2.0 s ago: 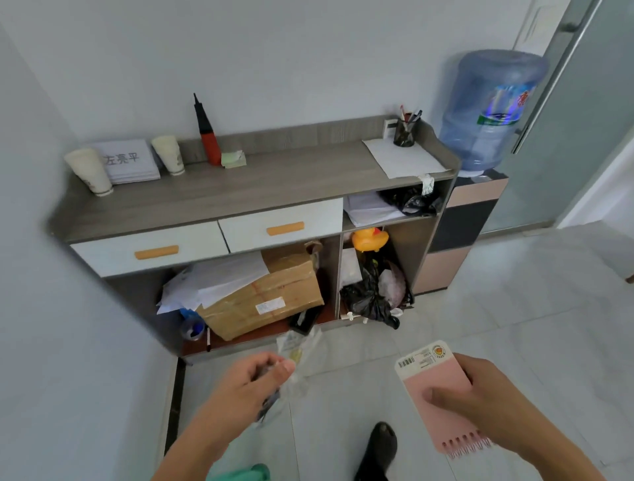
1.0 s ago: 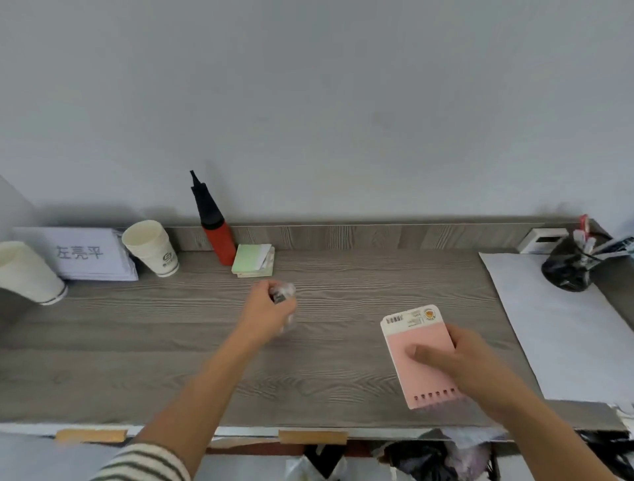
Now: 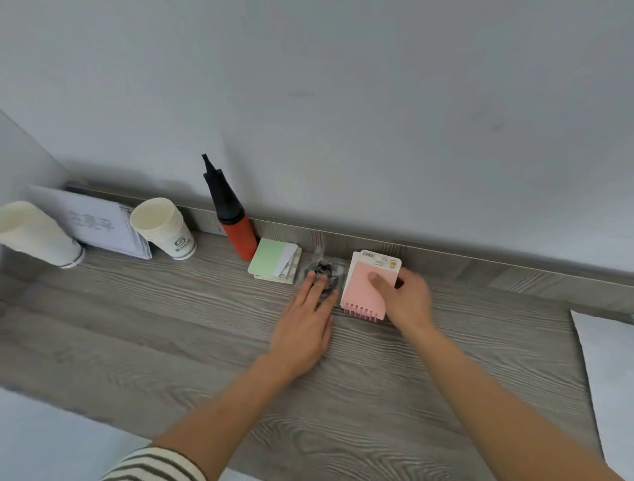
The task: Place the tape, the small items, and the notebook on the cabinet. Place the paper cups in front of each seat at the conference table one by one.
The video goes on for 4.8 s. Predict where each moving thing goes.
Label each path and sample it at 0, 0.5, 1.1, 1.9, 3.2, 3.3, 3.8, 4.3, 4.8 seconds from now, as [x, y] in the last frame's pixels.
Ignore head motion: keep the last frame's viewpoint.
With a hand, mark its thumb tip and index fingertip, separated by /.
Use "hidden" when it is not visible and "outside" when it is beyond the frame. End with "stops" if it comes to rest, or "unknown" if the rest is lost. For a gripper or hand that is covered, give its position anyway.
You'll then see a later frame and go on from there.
white tape roll: [370, 303] [361, 283] [361, 283] [361, 283] [361, 283] [361, 283] [361, 283] hidden hidden
pink spiral notebook: [369, 286] [420, 300] [404, 299] [405, 300] [405, 300] [405, 300] [405, 300] [405, 300] hidden
stack of paper cups: [164, 229] [164, 229] [164, 229] [164, 229] [192, 299] [212, 335] outside hidden hidden
left hand: [330, 315]/[331, 290] [349, 323]/[353, 307] [341, 307]/[342, 296] [196, 342]/[200, 329] [118, 335]/[137, 320] [121, 346]/[135, 338] outside outside unknown
right hand: [371, 273]/[376, 271] [417, 295]/[430, 283] [389, 322]/[396, 302] [256, 309]/[259, 289] [146, 307]/[198, 253] [164, 342]/[220, 288] outside unknown

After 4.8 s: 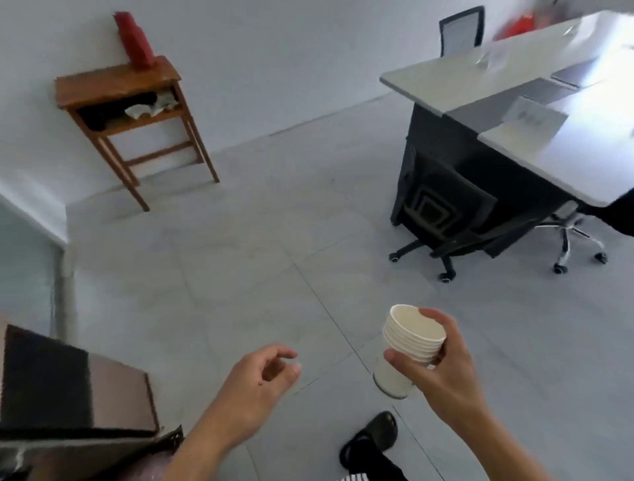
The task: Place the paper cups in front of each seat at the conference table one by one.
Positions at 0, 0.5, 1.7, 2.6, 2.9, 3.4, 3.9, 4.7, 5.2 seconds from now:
stack of paper cups: [408, 348] [529, 239] outside outside [623, 102] [593, 104] [584, 113] [574, 115] [588, 109]
white paper cup: hidden hidden hidden outside [625, 104] [593, 86] [555, 110] stops
left hand: [302, 367]/[300, 361] [453, 230]/[453, 229] outside outside outside/[629, 84] [610, 106]/[598, 88] [602, 112]/[581, 99] [594, 114]/[572, 99] [608, 110]/[589, 92]
right hand: [385, 358]/[414, 316] [511, 235]/[546, 214] outside outside [628, 93]/[629, 92] [610, 77]/[608, 79] [569, 103]/[567, 104] [551, 119]/[547, 117] [579, 111]/[575, 118]

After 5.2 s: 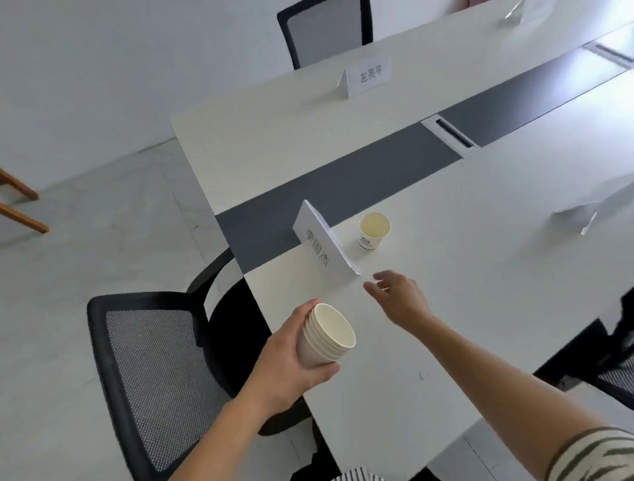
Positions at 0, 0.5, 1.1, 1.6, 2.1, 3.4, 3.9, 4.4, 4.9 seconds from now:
stack of paper cups: [325, 336] [541, 449] outside outside outside outside outside outside outside
white paper cup: hidden [553, 446] outside outside outside outside [597, 133] [570, 150] [568, 152]
left hand: [339, 368]/[324, 302] outside/[566, 422] outside outside outside outside outside outside outside
right hand: [366, 283]/[375, 277] [566, 457]/[571, 465] outside outside outside outside [612, 142]/[589, 126] [586, 162]/[568, 149] outside

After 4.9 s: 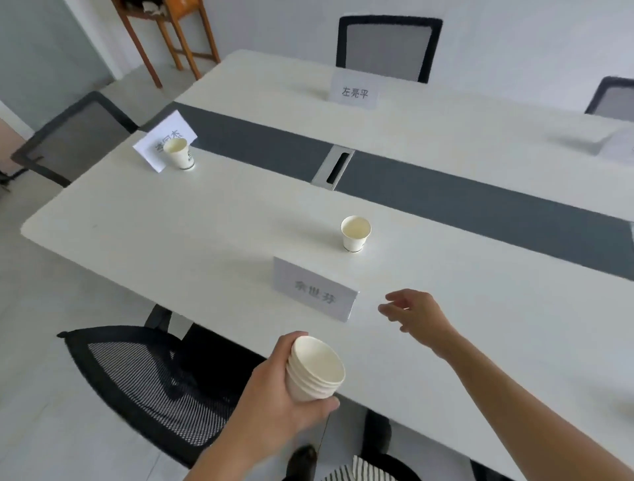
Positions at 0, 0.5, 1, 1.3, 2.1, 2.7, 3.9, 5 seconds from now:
stack of paper cups: [314, 369] outside hidden hidden hidden hidden outside outside
left hand: [337, 407]/[316, 346] outside unknown
right hand: [380, 307]/[386, 301] outside unknown

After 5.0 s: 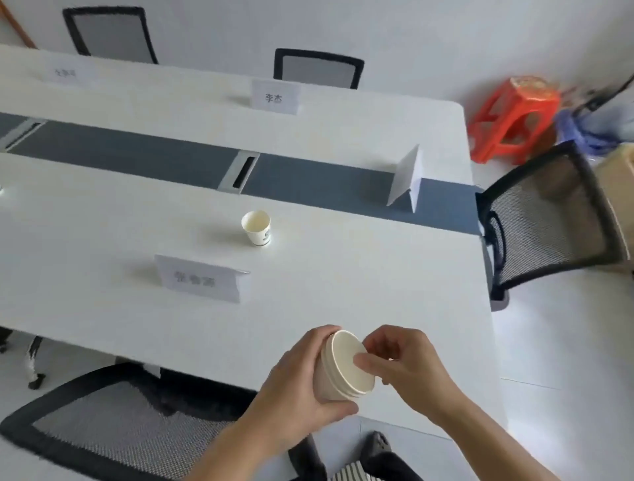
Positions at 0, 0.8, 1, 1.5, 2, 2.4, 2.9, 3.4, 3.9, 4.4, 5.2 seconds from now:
stack of paper cups: [341, 368] outside outside outside outside outside outside [559, 43] [515, 73] [481, 114] [462, 77]
white paper cup: [352, 362] outside outside outside outside outside outside [539, 39] [472, 66] [384, 135] [377, 150]
left hand: [363, 409]/[349, 337] outside outside outside outside outside outside/[625, 55] [567, 44]/[550, 38] [517, 67]/[503, 75] [481, 105]/[472, 118] [467, 71]/[453, 78]
right hand: [357, 360]/[363, 363] outside outside outside outside outside outside [554, 38]/[530, 36] [488, 63]/[464, 63] [398, 134]/[377, 131] [433, 85]/[432, 87]

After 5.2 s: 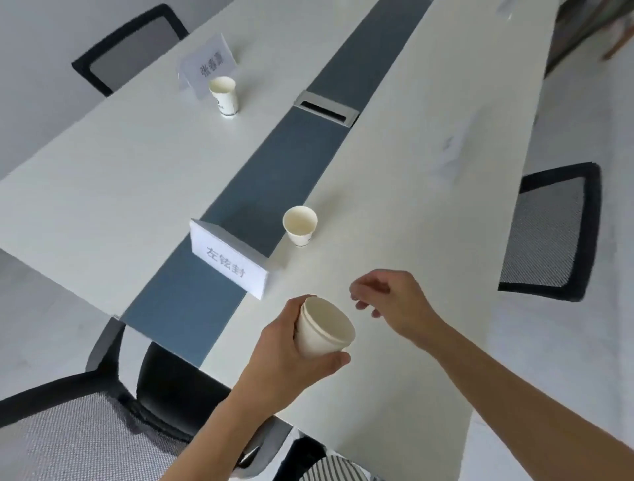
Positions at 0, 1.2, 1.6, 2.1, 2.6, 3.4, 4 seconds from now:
stack of paper cups: [323, 328] outside outside outside outside [589, 100] [598, 98]
white paper cup: hidden outside outside outside outside [439, 98] [429, 111]
left hand: [348, 359]/[323, 303] outside outside outside outside [602, 81]/[563, 106] [613, 79]/[569, 103]
right hand: [352, 290]/[353, 294] outside outside outside outside [448, 105]/[428, 94] [451, 110]/[433, 102]

